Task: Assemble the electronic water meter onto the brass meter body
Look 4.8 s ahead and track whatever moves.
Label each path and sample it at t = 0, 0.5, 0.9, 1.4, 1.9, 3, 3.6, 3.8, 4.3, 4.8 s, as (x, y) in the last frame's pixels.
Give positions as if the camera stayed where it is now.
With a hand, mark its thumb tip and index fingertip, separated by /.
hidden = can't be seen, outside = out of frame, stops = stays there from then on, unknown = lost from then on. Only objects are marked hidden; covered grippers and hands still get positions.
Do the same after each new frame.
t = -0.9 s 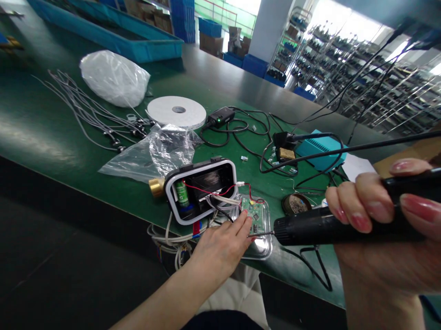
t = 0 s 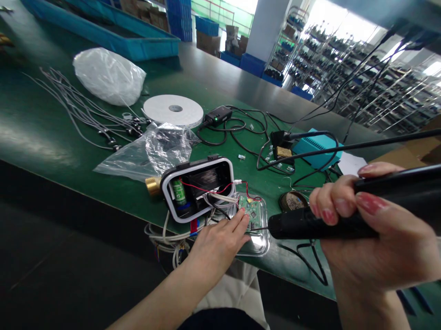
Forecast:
black electric screwdriver: (365, 209) hidden (368, 171) (300, 86) (251, 135) (246, 105) stops
clear meter cover with circuit board: (252, 224) (252, 222) (252, 223) (250, 225) (249, 222) (270, 226) (262, 205) (287, 190) (289, 193) (263, 147)
black meter housing with brass body and cables: (199, 189) (199, 189) (199, 189) (199, 189) (199, 189) (199, 189) (203, 189) (221, 193) (220, 194) (219, 186)
left hand: (244, 237)/(248, 218) (245, 237)/(249, 220) (245, 237)/(249, 218) (239, 234)/(247, 219) (242, 238)/(246, 221) (255, 263)/(253, 260) (171, 190)/(173, 188) (187, 188)/(192, 198) (185, 181)/(187, 172) (197, 169)/(217, 159)
right hand: (363, 198)/(372, 176) (321, 201)/(338, 192) (297, 188)/(299, 166) (288, 65)/(289, 76) (248, 122)/(249, 126) (256, 249)/(301, 212) (250, 225)/(287, 157) (264, 224)/(305, 137) (263, 231)/(302, 145) (255, 199)/(256, 119)

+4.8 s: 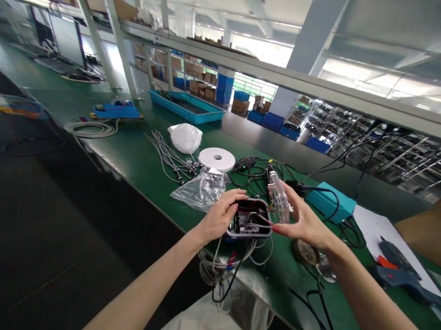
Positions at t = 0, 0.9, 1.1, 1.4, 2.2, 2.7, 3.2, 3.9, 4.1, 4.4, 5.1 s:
clear meter cover with circuit board: (278, 198) (256, 181) (253, 185) (248, 186) (254, 187) (252, 185) (253, 185) (254, 186) (254, 188) (254, 188) (256, 191)
left hand: (238, 205)/(249, 200) (245, 202)/(245, 202) (238, 204)/(238, 204) (234, 204)/(235, 201) (237, 206)/(239, 204) (237, 207)/(237, 205) (236, 207)/(235, 204) (236, 207)/(234, 205) (235, 208)/(234, 206) (235, 210)/(235, 208) (232, 200)/(234, 186)
right hand: (272, 228)/(275, 181) (257, 196)/(249, 179) (257, 199)/(246, 185) (255, 196)/(244, 191) (266, 195)/(259, 188) (265, 191)/(257, 188) (264, 191)/(258, 188) (253, 200)/(264, 182) (251, 199)/(260, 190) (251, 198)/(263, 193) (252, 200)/(258, 193)

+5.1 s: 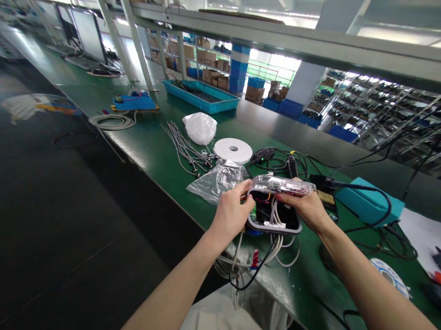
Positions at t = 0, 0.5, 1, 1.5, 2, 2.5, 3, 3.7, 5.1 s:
clear meter cover with circuit board: (281, 187) (284, 187) (285, 196) (279, 200) (277, 200) (274, 205) (272, 206) (271, 242) (262, 272)
black meter housing with brass body and cables: (274, 214) (275, 213) (276, 216) (273, 218) (275, 218) (272, 219) (270, 220) (259, 246) (257, 247)
left hand: (253, 197)/(255, 181) (266, 233)/(266, 171) (262, 233)/(276, 186) (262, 230)/(269, 199) (260, 226)/(265, 198) (253, 225)/(262, 210) (247, 228)/(245, 207) (275, 255)/(266, 232) (247, 235)/(246, 246)
right hand: (277, 197)/(282, 189) (277, 198)/(284, 191) (276, 201)/(282, 191) (280, 206)/(283, 190) (287, 232)/(302, 192) (289, 231)/(291, 205) (288, 231)/(290, 209) (319, 283)/(311, 255) (262, 219)/(261, 239)

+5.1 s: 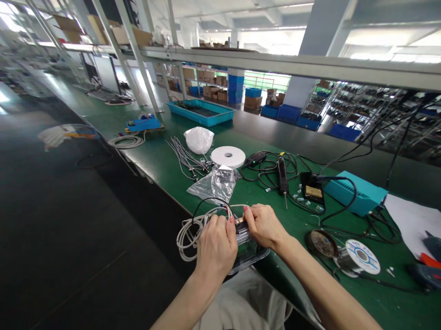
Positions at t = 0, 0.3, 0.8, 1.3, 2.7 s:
clear meter cover with circuit board: (244, 249) (245, 248) (246, 255) (249, 251) (256, 247)
black meter housing with brass body and cables: (240, 231) (240, 231) (239, 236) (244, 239) (238, 242)
left hand: (230, 220)/(231, 231) (227, 218)/(231, 230) (225, 220)/(231, 229) (227, 220)/(232, 228) (256, 226)/(243, 218)
right hand: (244, 208)/(246, 226) (244, 208)/(247, 227) (238, 210)/(240, 225) (235, 204)/(239, 222) (268, 217)/(263, 218)

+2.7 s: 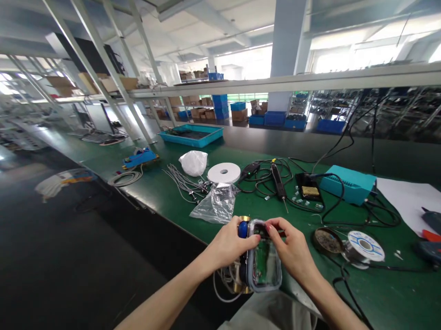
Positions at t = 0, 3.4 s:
clear meter cover with circuit board: (264, 258) (173, 169)
black meter housing with brass body and cables: (247, 257) (172, 178)
right hand: (269, 226)/(264, 229) (300, 189)/(302, 194)

